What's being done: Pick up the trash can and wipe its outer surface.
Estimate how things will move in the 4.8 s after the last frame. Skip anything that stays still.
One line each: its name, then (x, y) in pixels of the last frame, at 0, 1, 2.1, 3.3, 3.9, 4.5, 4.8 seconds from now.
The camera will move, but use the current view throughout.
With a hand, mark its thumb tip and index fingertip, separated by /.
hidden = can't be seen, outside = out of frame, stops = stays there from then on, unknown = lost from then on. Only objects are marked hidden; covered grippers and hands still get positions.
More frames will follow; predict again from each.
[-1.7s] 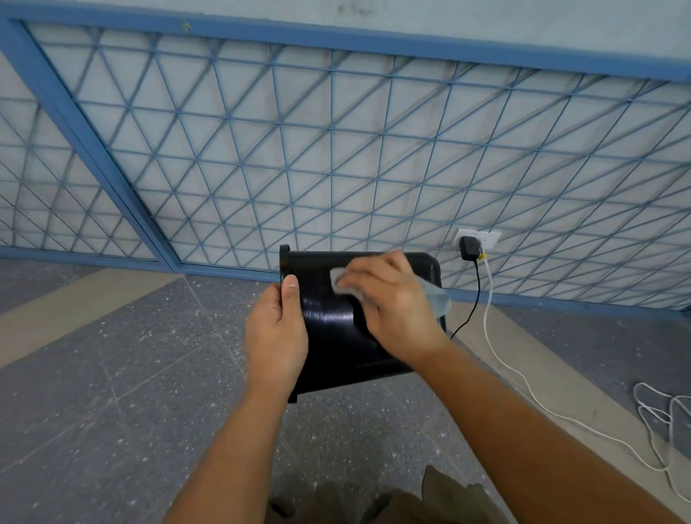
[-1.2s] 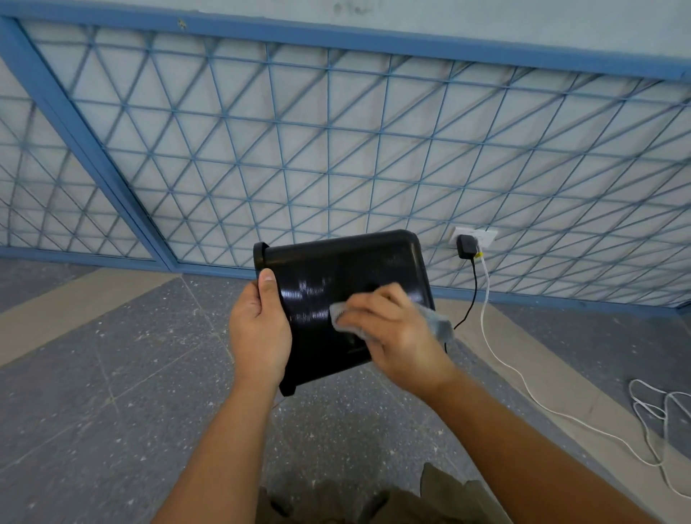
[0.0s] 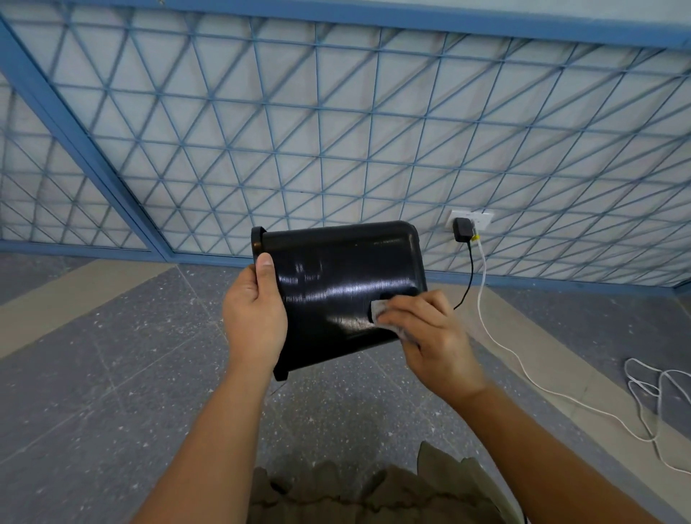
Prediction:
black plastic trash can: (340, 294) (350, 292) (330, 273) (347, 279) (355, 291) (367, 301) (366, 303)
gray cleaning cloth: (387, 316) (426, 265) (385, 265) (367, 284) (428, 273) (440, 268) (357, 264)
left hand: (258, 254)/(284, 275) (269, 256)/(295, 278) (247, 255)/(280, 264) (269, 248)/(295, 278) (282, 250)/(302, 282) (312, 256)/(321, 292) (317, 264)/(317, 298)
right hand: (402, 321)/(386, 312) (428, 272)/(422, 256) (379, 270)/(379, 253) (368, 296)/(363, 276) (421, 275)/(422, 260) (430, 270)/(433, 257) (354, 267)/(350, 247)

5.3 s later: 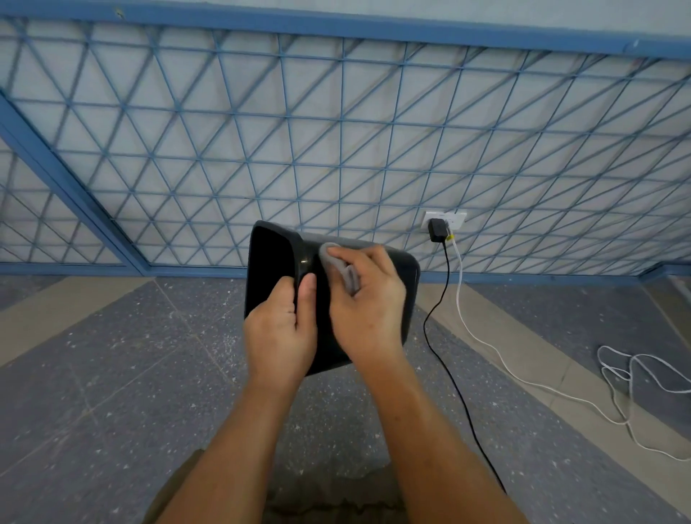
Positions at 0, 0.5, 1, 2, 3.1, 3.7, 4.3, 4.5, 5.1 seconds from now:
black plastic trash can: (328, 300) (329, 300) (328, 303) (334, 310) (329, 295) (318, 261) (316, 245) (304, 249) (271, 245)
gray cleaning cloth: (340, 267) (383, 272) (407, 276) (401, 335) (405, 332) (426, 291) (331, 303) (312, 298) (370, 270)
left hand: (307, 278)/(299, 308) (306, 280)/(296, 311) (297, 278)/(288, 311) (278, 264)/(312, 274) (259, 280)/(279, 279) (250, 263)/(270, 261) (244, 261)/(272, 259) (230, 273)/(260, 265) (188, 281)/(224, 271)
right hand: (333, 263)/(332, 250) (373, 263)/(373, 254) (396, 268)/(396, 259) (405, 302)/(407, 297) (412, 308)/(416, 301) (432, 275)/(441, 258) (327, 311)/(326, 276) (310, 305)/(306, 276) (363, 263)/(368, 247)

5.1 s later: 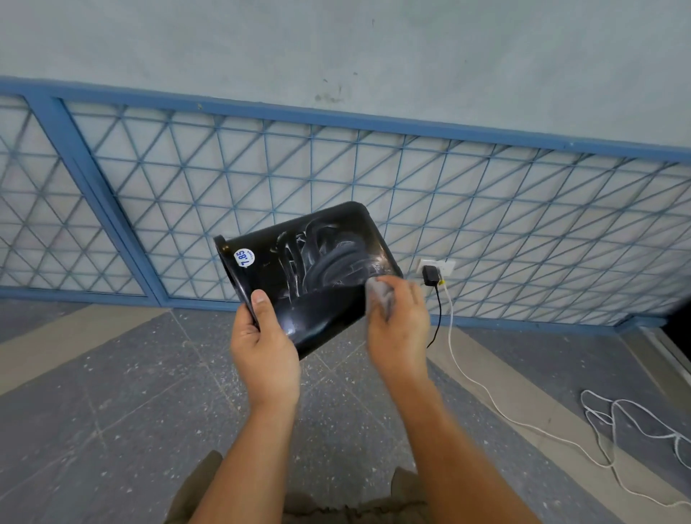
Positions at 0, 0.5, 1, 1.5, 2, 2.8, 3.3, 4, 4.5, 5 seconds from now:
black plastic trash can: (310, 272) (312, 278) (311, 280) (323, 273) (329, 294) (335, 296) (340, 303) (345, 303) (345, 303) (338, 296)
gray cleaning cloth: (378, 295) (342, 290) (394, 277) (292, 308) (346, 270) (365, 299) (359, 285) (371, 250) (374, 256) (357, 326)
left hand: (253, 294)/(274, 290) (265, 289)/(287, 299) (257, 291)/(281, 300) (259, 292)/(285, 300) (277, 294)/(299, 308) (279, 295)/(300, 316) (292, 295)/(298, 333) (322, 305)/(315, 344) (324, 307)/(319, 345) (296, 296)/(298, 332)
right hand: (373, 290)/(377, 278) (347, 295)/(344, 278) (395, 262)/(401, 255) (293, 307)/(297, 287) (356, 272)/(353, 262) (369, 303)/(367, 294) (365, 285)/(363, 280) (367, 250)/(372, 250) (371, 254)/(375, 256) (369, 333)/(362, 330)

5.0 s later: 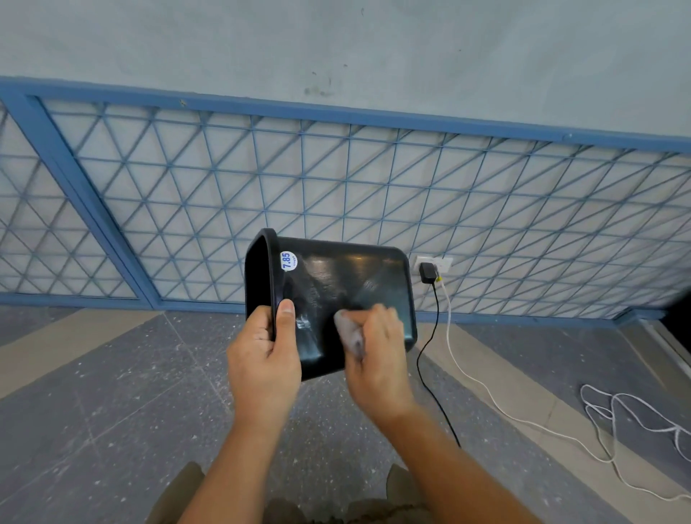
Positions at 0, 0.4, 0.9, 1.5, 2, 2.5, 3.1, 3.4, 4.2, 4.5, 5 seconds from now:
black plastic trash can: (329, 301) (335, 302) (319, 287) (316, 298) (321, 305) (328, 305) (338, 310) (338, 308) (337, 294) (328, 291) (339, 293)
gray cleaning cloth: (350, 332) (300, 328) (293, 339) (384, 290) (401, 285) (379, 270) (340, 277) (342, 262) (356, 313) (384, 306) (331, 303)
left hand: (285, 303)/(288, 340) (262, 298)/(286, 316) (248, 292)/(274, 308) (259, 300)/(280, 322) (289, 302)/(287, 343) (312, 310)/(307, 340) (303, 308)/(304, 335) (320, 307)/(322, 335) (282, 295)/(294, 321) (265, 289)/(281, 315) (290, 290)/(299, 318)
right hand: (363, 339)/(355, 336) (309, 324)/(289, 306) (303, 337)/(289, 319) (391, 299)/(387, 278) (400, 296)/(399, 282) (378, 278)/(377, 266) (342, 285)/(335, 259) (344, 272)/(340, 249) (362, 326)/(353, 297) (391, 315)/(380, 292) (343, 313)/(331, 286)

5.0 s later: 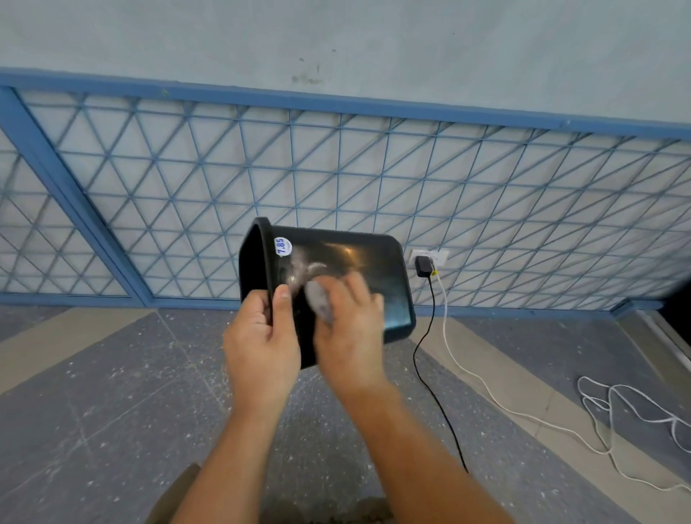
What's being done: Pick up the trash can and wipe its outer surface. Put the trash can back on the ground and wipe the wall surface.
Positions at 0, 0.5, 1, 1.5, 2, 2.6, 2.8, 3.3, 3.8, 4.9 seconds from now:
black plastic trash can: (326, 290) (333, 290) (333, 305) (347, 305) (340, 340) (323, 300) (318, 302) (311, 304) (313, 277) (314, 238)
gray cleaning cloth: (318, 299) (312, 291) (379, 303) (424, 280) (423, 353) (371, 342) (362, 342) (350, 345) (349, 281) (312, 73)
left hand: (274, 287)/(284, 316) (269, 289)/(281, 318) (288, 293)/(293, 319) (339, 306)/(329, 314) (334, 317)/(323, 296) (273, 302)/(275, 301) (276, 315)/(278, 312) (275, 324)/(275, 323) (297, 273)/(277, 270) (298, 81)/(306, 81)
right hand: (331, 310)/(319, 282) (323, 298)/(309, 273) (380, 279)/(372, 263) (391, 212)/(392, 246) (395, 307)/(401, 313) (364, 306)/(366, 310) (353, 309)/(355, 313) (340, 311)/(345, 314) (358, 262)/(355, 267) (336, 85)/(324, 75)

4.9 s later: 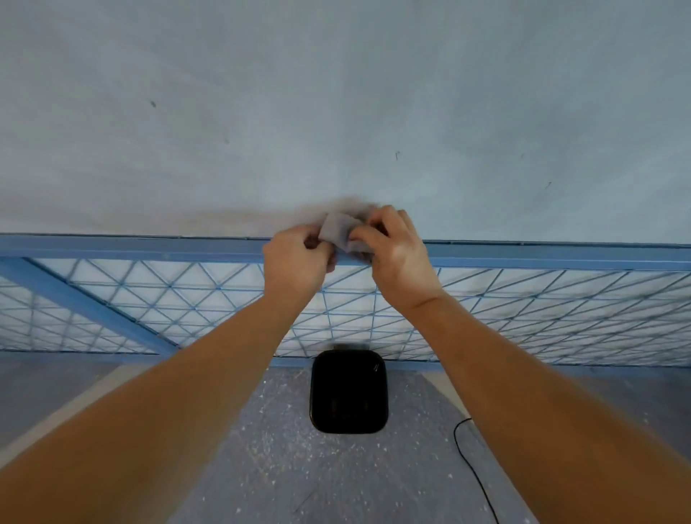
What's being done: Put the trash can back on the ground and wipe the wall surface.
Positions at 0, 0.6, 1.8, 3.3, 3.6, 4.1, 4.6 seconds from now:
gray cleaning cloth: (343, 232) (356, 236) (358, 242) (361, 240) (360, 246) stops
left hand: (325, 246)/(336, 249) (335, 243)/(334, 244) (338, 268)/(342, 252) (335, 276)/(338, 263) (329, 276)/(334, 264) (336, 274)/(332, 249) (341, 277)/(336, 234)
right hand: (375, 243)/(359, 234) (406, 246)/(382, 242) (373, 268)/(382, 248) (383, 287)/(383, 253) (386, 292)/(385, 260) stops

